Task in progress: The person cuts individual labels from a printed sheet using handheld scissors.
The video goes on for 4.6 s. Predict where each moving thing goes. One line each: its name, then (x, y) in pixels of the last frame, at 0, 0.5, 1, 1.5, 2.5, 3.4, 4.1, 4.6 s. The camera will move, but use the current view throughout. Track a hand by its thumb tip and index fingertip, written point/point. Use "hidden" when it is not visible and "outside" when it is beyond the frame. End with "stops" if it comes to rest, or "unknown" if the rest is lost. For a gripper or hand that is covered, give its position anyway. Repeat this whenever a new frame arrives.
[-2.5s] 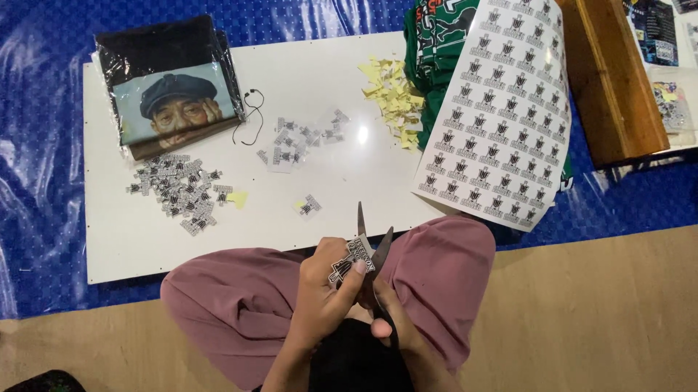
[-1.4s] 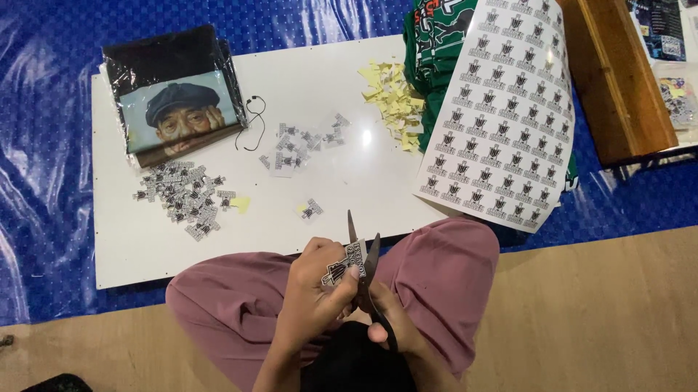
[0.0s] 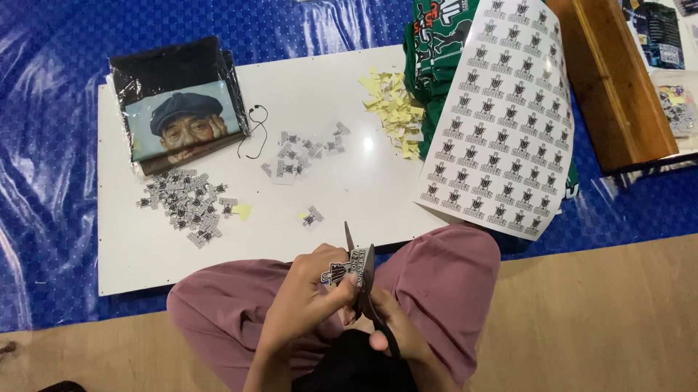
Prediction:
small black-and-white printed label: (346, 269) (347, 271) (348, 274) (348, 266) (348, 263) (358, 264) stops
left hand: (355, 282)/(342, 290) (358, 281)/(354, 290) (358, 285)/(353, 299) (357, 273)/(355, 285) (351, 272)/(345, 275) (360, 275)/(357, 276) (360, 277)/(349, 283) (365, 275)/(360, 280)
right hand: (384, 344)/(342, 295) (385, 341)/(343, 292) (380, 339)/(343, 299) (381, 339)/(344, 289) (365, 323)/(340, 283) (379, 333)/(352, 281) (392, 342)/(356, 282) (394, 332)/(359, 280)

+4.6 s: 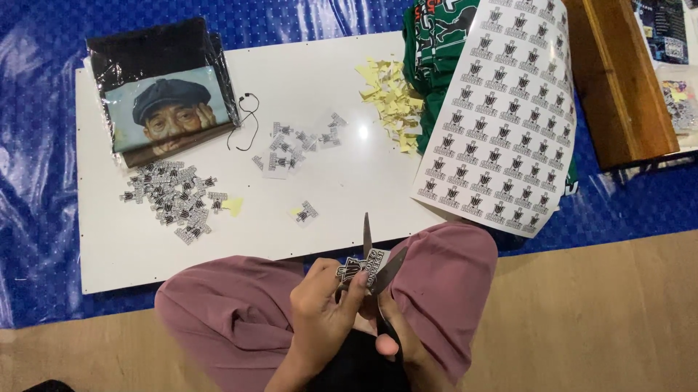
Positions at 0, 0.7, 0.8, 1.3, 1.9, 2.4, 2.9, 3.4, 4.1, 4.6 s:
small black-and-white printed label: (363, 268) (367, 267) (367, 267) (366, 267) (361, 267) (355, 265) (360, 265) (352, 276) (356, 283) (360, 278)
left hand: (366, 277)/(361, 283) (369, 277)/(364, 284) (369, 278)/(361, 289) (365, 279)/(358, 281) (358, 281)/(344, 290) (354, 281)/(341, 296) (351, 283)/(344, 281) (359, 290)/(356, 288) (364, 292)/(361, 289) (367, 286)/(365, 282)
right hand: (394, 333)/(356, 276) (380, 300)/(356, 281) (388, 336)/(357, 273) (385, 315)/(356, 270) (375, 320)/(345, 297) (384, 350)/(343, 305) (381, 347)/(343, 307) (375, 339)/(346, 302) (380, 347)/(352, 287) (383, 332)/(355, 289)

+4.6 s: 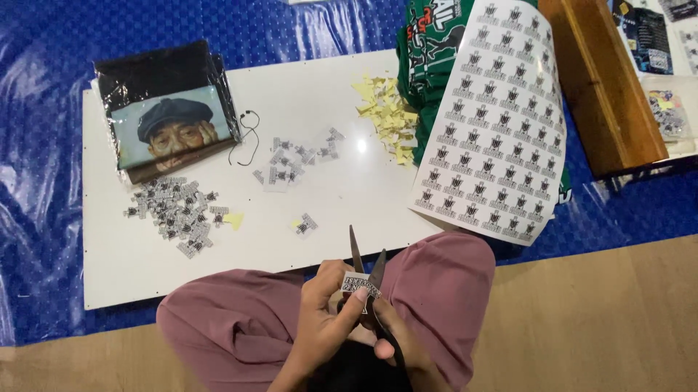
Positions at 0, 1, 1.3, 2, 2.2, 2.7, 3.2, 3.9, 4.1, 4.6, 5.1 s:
black-handled scissors: (369, 299) (360, 262) (398, 229) (381, 227) (372, 234) (364, 247) (360, 266) (362, 272) stops
small black-and-white printed label: (358, 289) (346, 240) (342, 232) (330, 237) (329, 238) (323, 237) (336, 252) (346, 259) (348, 259) stops
left hand: (365, 296)/(363, 292) (352, 250)/(352, 250) (347, 242)/(341, 232) (344, 240)/(345, 243) (342, 241)/(341, 248) (333, 239)/(336, 245) (345, 252)/(346, 269) (336, 262)/(341, 282) (343, 261)/(346, 282) (354, 265)/(353, 274) (352, 261)/(352, 273)
right hand: (382, 342)/(354, 300) (365, 302)/(343, 266) (364, 261)/(371, 228) (351, 256)/(361, 235) (348, 272)/(355, 236) (356, 281)/(345, 241) (358, 312)/(342, 276) (360, 321)/(341, 274) (363, 324)/(342, 274) (364, 330)/(348, 259) (359, 331)/(339, 261)

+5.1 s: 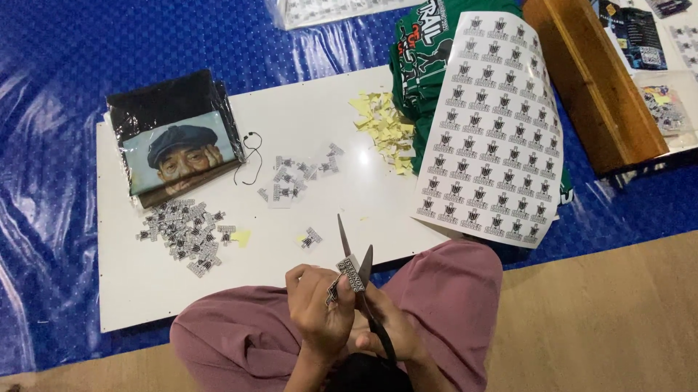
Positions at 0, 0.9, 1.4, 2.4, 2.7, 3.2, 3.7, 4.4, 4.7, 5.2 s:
small black-and-white printed label: (347, 277) (350, 278) (351, 277) (339, 280) (340, 281) (341, 283) (347, 288) stops
left hand: (348, 274)/(349, 287) (353, 278)/(352, 287) (351, 278)/(349, 285) (339, 272)/(332, 286) (343, 273)/(328, 290) (345, 275)/(329, 291) (352, 293)/(346, 294) (359, 294)/(356, 301) (362, 293)/(358, 299) (355, 291)/(351, 297)
right hand: (356, 344)/(338, 277) (366, 343)/(340, 282) (369, 337)/(339, 289) (366, 346)/(331, 295) (366, 350)/(332, 304) (363, 348)/(335, 310) (365, 348)/(344, 298) (364, 352)/(343, 298) (378, 353)/(344, 296) (370, 350)/(340, 300)

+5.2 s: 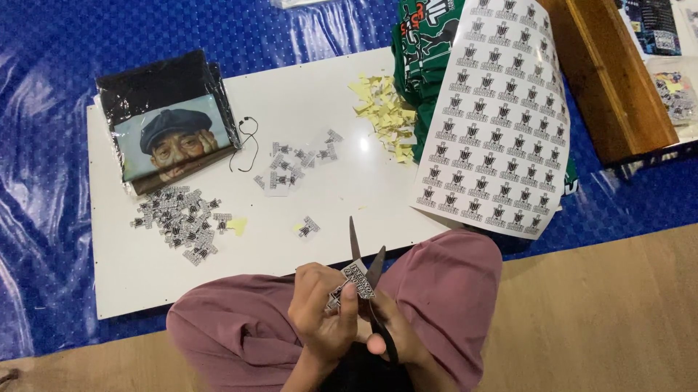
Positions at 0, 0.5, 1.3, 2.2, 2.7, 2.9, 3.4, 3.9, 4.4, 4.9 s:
right hand: (370, 344)/(340, 290) (373, 350)/(332, 293) (376, 353)/(341, 288) (376, 351)/(343, 287) (376, 351)/(338, 288) (380, 350)/(344, 284) stops

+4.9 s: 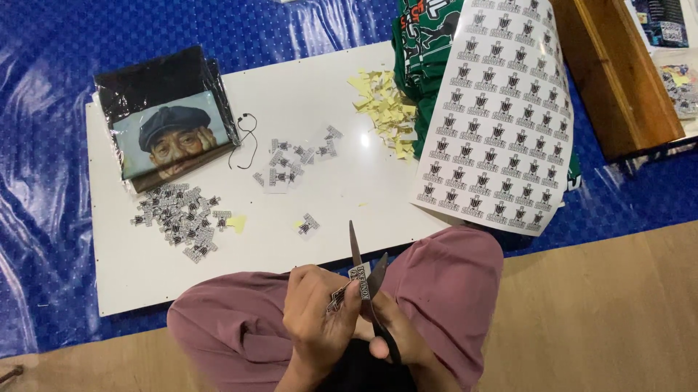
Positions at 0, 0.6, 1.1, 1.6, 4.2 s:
black-handled scissors: (368, 294) (367, 297) (367, 297) (369, 289) (394, 243)
small black-and-white printed label: (352, 285) (351, 287) (353, 287) (353, 284) (387, 227)
left hand: (362, 281)/(354, 290) (359, 282)/(353, 294) (360, 281)/(353, 294) (360, 278)/(355, 289) outside/(387, 389)
right hand: (382, 353)/(344, 285) (383, 359)/(341, 286) (381, 359)/(339, 291) (378, 343)/(352, 278) (396, 246)/(375, 251)

